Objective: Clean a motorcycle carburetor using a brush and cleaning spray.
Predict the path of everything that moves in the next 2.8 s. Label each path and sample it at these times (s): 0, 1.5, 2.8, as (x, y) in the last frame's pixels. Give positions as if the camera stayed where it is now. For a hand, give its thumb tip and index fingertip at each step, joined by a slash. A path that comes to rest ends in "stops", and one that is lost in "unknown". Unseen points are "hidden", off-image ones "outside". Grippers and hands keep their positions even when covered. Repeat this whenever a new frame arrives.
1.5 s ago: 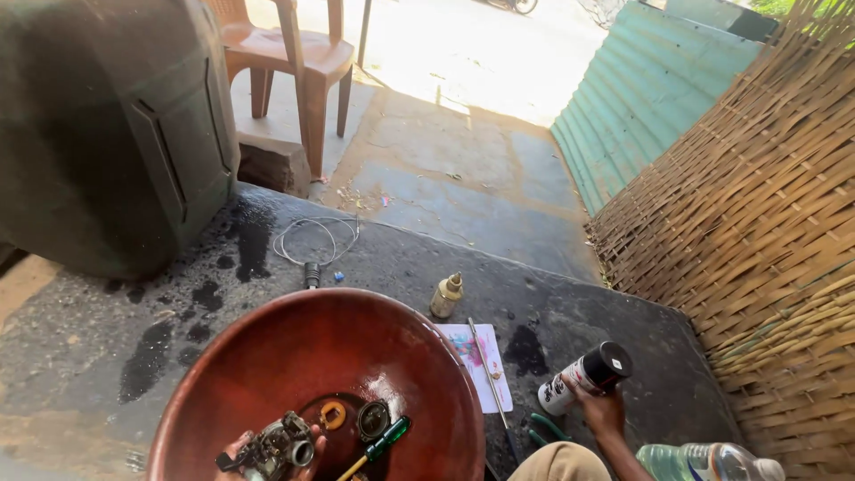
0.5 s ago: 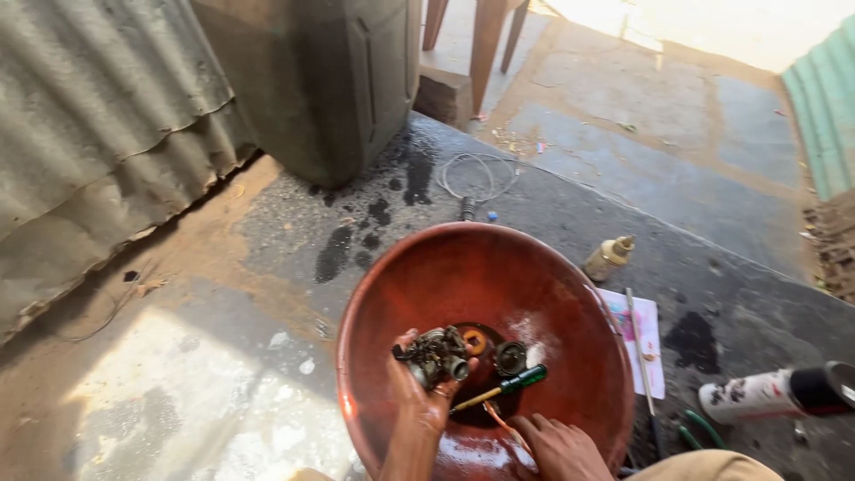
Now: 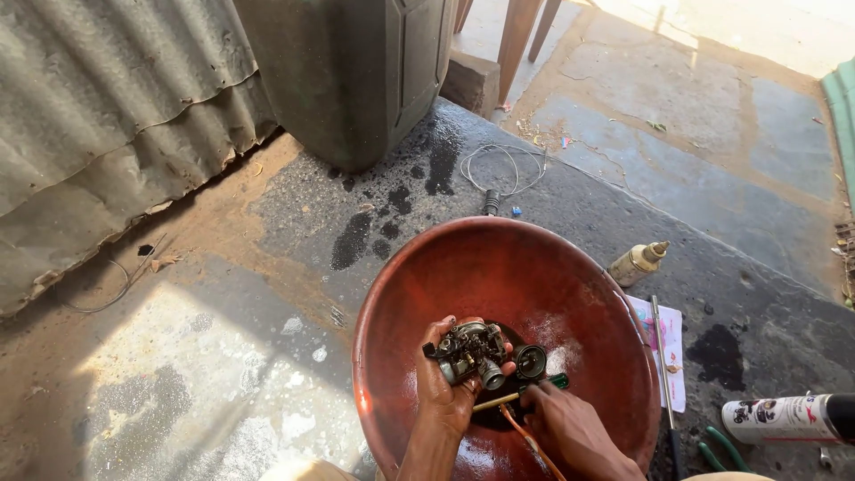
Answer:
green-handled screwdriver with yellow shaft: (512, 397) (571, 401) (547, 416)
left hand: (445, 321)/(478, 322) (461, 330)/(480, 319) (450, 340)/(464, 336)
right hand: (532, 417)/(528, 398) (615, 457)/(583, 395) (580, 457)/(554, 408)

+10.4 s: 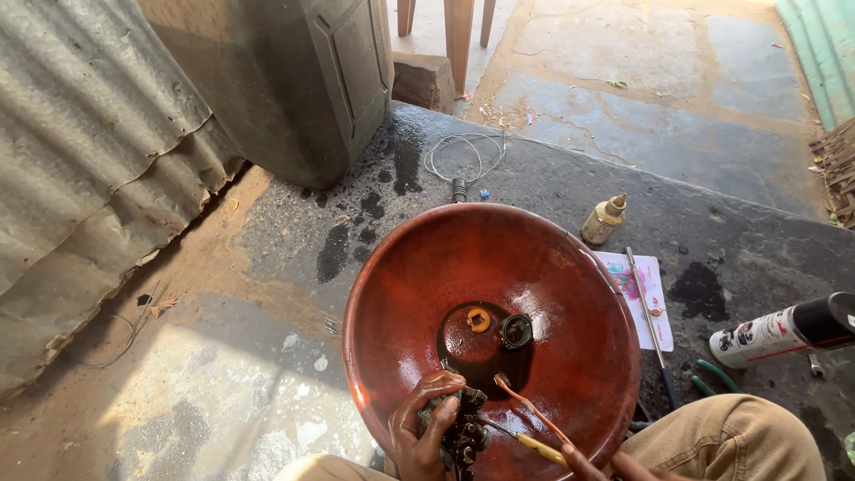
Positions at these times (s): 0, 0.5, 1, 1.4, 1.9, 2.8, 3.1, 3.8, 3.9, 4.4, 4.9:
metal carburetor body: (458, 428) (461, 423) (472, 426) (483, 437) (490, 448) (495, 458) (493, 456) (472, 432) (469, 425) stops
green-handled screwdriver with yellow shaft: hidden (561, 463) (565, 462) (569, 456) (585, 424) (576, 414) (570, 435) (564, 459) (588, 444) (579, 437) (573, 443)
left hand: (447, 405)/(456, 389) (443, 404)/(453, 384) (459, 398)/(469, 373) (478, 390)/(492, 391) (485, 397)/(505, 402) (501, 416)/(521, 420) (497, 411)/(517, 418) (466, 390)/(490, 388) (451, 386)/(476, 380) (444, 382)/(468, 373) (457, 391)/(480, 383)

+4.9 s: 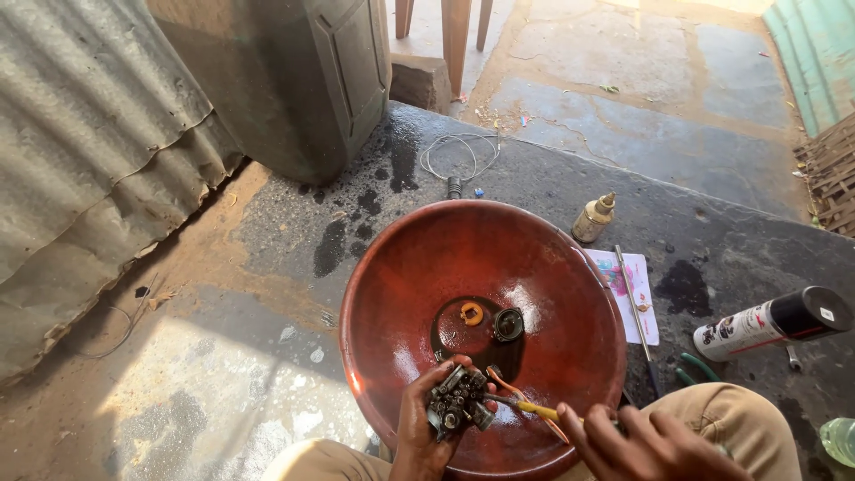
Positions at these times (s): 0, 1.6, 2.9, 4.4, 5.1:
green-handled screwdriver with yellow shaft: (558, 417) hidden (562, 439) (532, 430) (530, 416)
left hand: (448, 369)/(470, 361) (443, 356)/(472, 357) (456, 359)/(463, 357) (448, 362)/(445, 358) (450, 362)/(448, 361)

